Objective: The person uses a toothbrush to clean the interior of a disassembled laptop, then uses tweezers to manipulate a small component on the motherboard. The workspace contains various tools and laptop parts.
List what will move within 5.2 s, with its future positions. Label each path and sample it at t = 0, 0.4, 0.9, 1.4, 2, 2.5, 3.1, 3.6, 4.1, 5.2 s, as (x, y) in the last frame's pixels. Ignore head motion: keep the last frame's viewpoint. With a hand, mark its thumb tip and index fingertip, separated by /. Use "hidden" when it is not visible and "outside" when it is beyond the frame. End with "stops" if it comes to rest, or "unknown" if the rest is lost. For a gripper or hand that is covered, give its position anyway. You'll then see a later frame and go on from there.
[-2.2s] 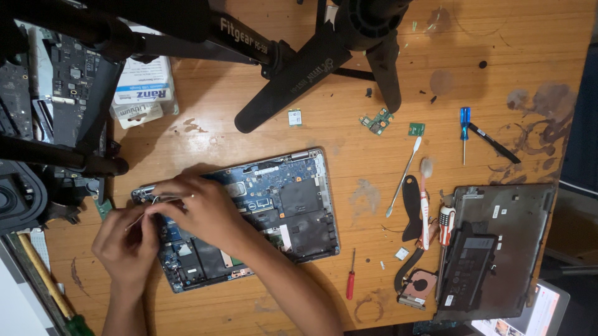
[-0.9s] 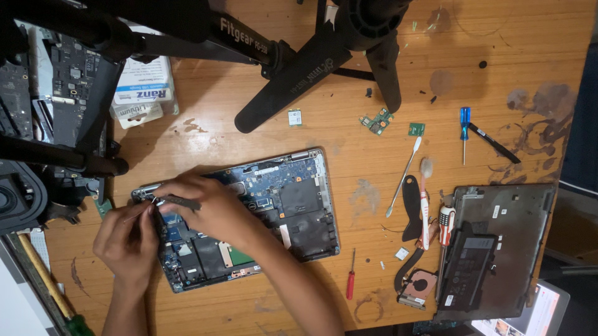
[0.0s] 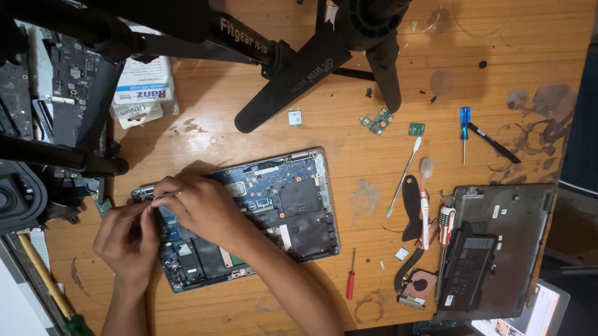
thin white wire: (149, 206) (149, 207) (149, 208) (150, 214) (145, 222) (129, 217) (136, 211) hidden hidden (156, 222)
left hand: (148, 207)/(145, 200) (147, 207)/(144, 201) (148, 207)/(145, 200) (151, 214)/(147, 207) (151, 225)/(147, 212) (146, 211)/(146, 207) (126, 235)/(146, 212) (131, 226)/(154, 212) (135, 222)/(157, 208) (138, 225)/(144, 211)

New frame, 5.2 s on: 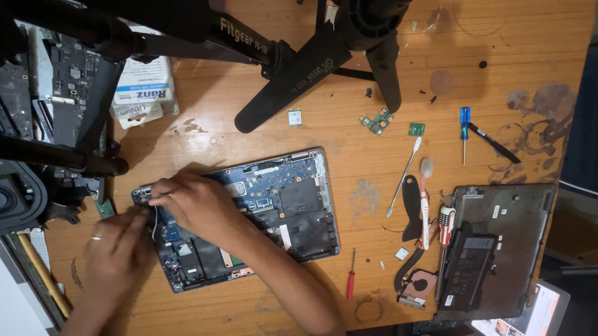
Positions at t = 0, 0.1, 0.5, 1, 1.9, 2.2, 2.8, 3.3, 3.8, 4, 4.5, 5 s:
metal tweezers: (161, 195) (161, 195) (162, 194) (161, 196) (162, 197) (161, 197) (161, 196) (161, 196) (162, 197) (162, 197) (162, 207) (163, 208)
thin white wire: (155, 222) (154, 222) (153, 212) (133, 217) (145, 220) (145, 221) (145, 221) (149, 216) (153, 211) (149, 223) (147, 226) (134, 220)
left hand: (138, 225)/(143, 211) (142, 226)/(146, 207) (155, 219)/(148, 211) (147, 207)/(146, 213) (140, 224)/(141, 213) (139, 228)/(148, 210) (144, 218)/(145, 204) (145, 232)/(151, 209) (163, 226)/(154, 215) (166, 225)/(150, 219) (151, 221)/(144, 212) (146, 214)/(145, 211)
right hand: (156, 202)/(160, 194) (155, 202)/(160, 196) (156, 201)/(159, 195) (159, 205)/(155, 202) (158, 202)/(160, 193) (156, 203)/(159, 195) (154, 202)/(158, 194) (155, 204)/(157, 197) (155, 202)/(158, 193) (156, 204)/(160, 195) (157, 210)/(159, 205) (157, 210)/(157, 208)

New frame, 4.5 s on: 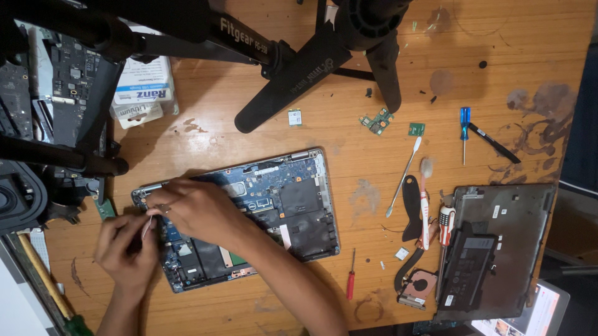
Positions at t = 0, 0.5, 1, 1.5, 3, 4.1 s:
thin white wire: (147, 226) (134, 220) (131, 216) (136, 217) (143, 227) (143, 227)

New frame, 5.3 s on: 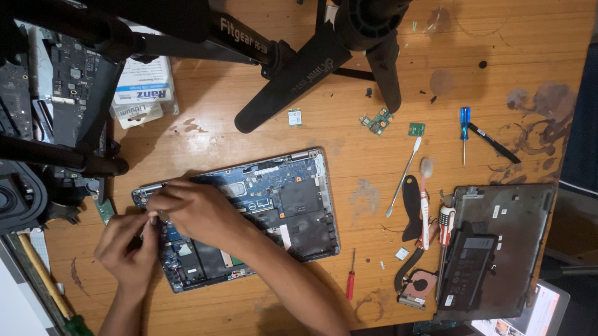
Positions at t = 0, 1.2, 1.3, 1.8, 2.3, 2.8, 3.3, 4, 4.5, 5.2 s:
metal tweezers: (162, 214) (166, 197) (165, 198) (166, 199) (165, 190) (173, 189) (176, 188) (173, 196) (166, 190) (169, 194)
thin white wire: (147, 223) (147, 223) (147, 223) (136, 222) (144, 230) hidden hidden (160, 210) (138, 223) (129, 215)
left hand: (151, 219)/(147, 213) (144, 236)/(136, 217) (161, 233)/(138, 212) (147, 214)/(144, 209) (158, 217)/(156, 217) (155, 217)/(154, 215) (158, 218)/(156, 217) (154, 218)/(154, 219) (146, 216)/(143, 217) (133, 209)/(129, 215)
right hand: (168, 208)/(162, 210) (158, 202)/(161, 198) (156, 201)/(160, 199) (168, 200)/(162, 198) (159, 195)/(163, 191) (161, 195)/(166, 189) (165, 196)/(170, 192) (162, 199)/(165, 195) (161, 196)/(167, 193) (158, 201)/(163, 194)

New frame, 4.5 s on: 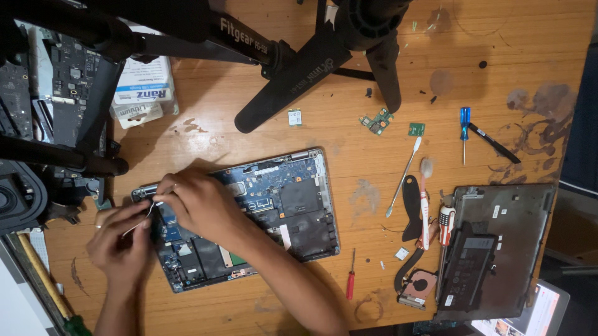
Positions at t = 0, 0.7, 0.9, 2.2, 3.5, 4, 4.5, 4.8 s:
metal tweezers: (166, 190) (169, 194) (170, 194) (165, 206) stops
thin white wire: (138, 223) (129, 216) (129, 216) (150, 224) hidden hidden (152, 214) (144, 219)
left hand: (146, 217)/(143, 217) (134, 210)/(129, 216) (135, 210)/(129, 214) (158, 216)/(151, 215) (155, 217)/(158, 208) (150, 219)/(153, 217) (152, 219)/(150, 217) (144, 216)/(144, 213)
right hand: (161, 196)/(167, 193) (158, 201)/(163, 194) (160, 202)/(165, 193) (173, 203)/(163, 198) (163, 198)/(164, 197) (166, 200)/(165, 198) (163, 202)/(163, 200) (162, 204)/(160, 201)

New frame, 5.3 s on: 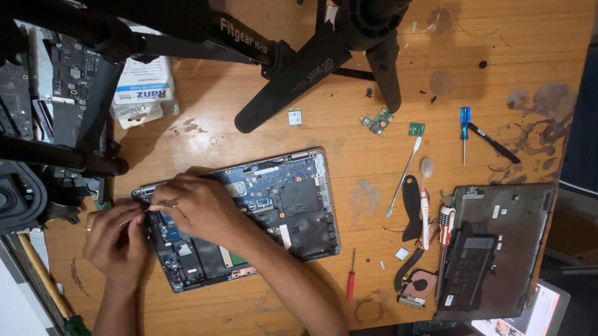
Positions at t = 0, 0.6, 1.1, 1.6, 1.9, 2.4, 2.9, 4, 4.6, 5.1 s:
thin white wire: (131, 220) hidden hidden hidden hidden hidden (137, 217) hidden (159, 219) (155, 229)
left hand: (138, 213)/(138, 211) (141, 209)/(140, 206) (142, 208)/(140, 206) (142, 208)/(141, 206) (142, 208)/(141, 207) (142, 208)/(142, 207) (147, 213)/(145, 212) (152, 222)/(152, 212) (157, 237)/(158, 225) (139, 242)/(137, 228)

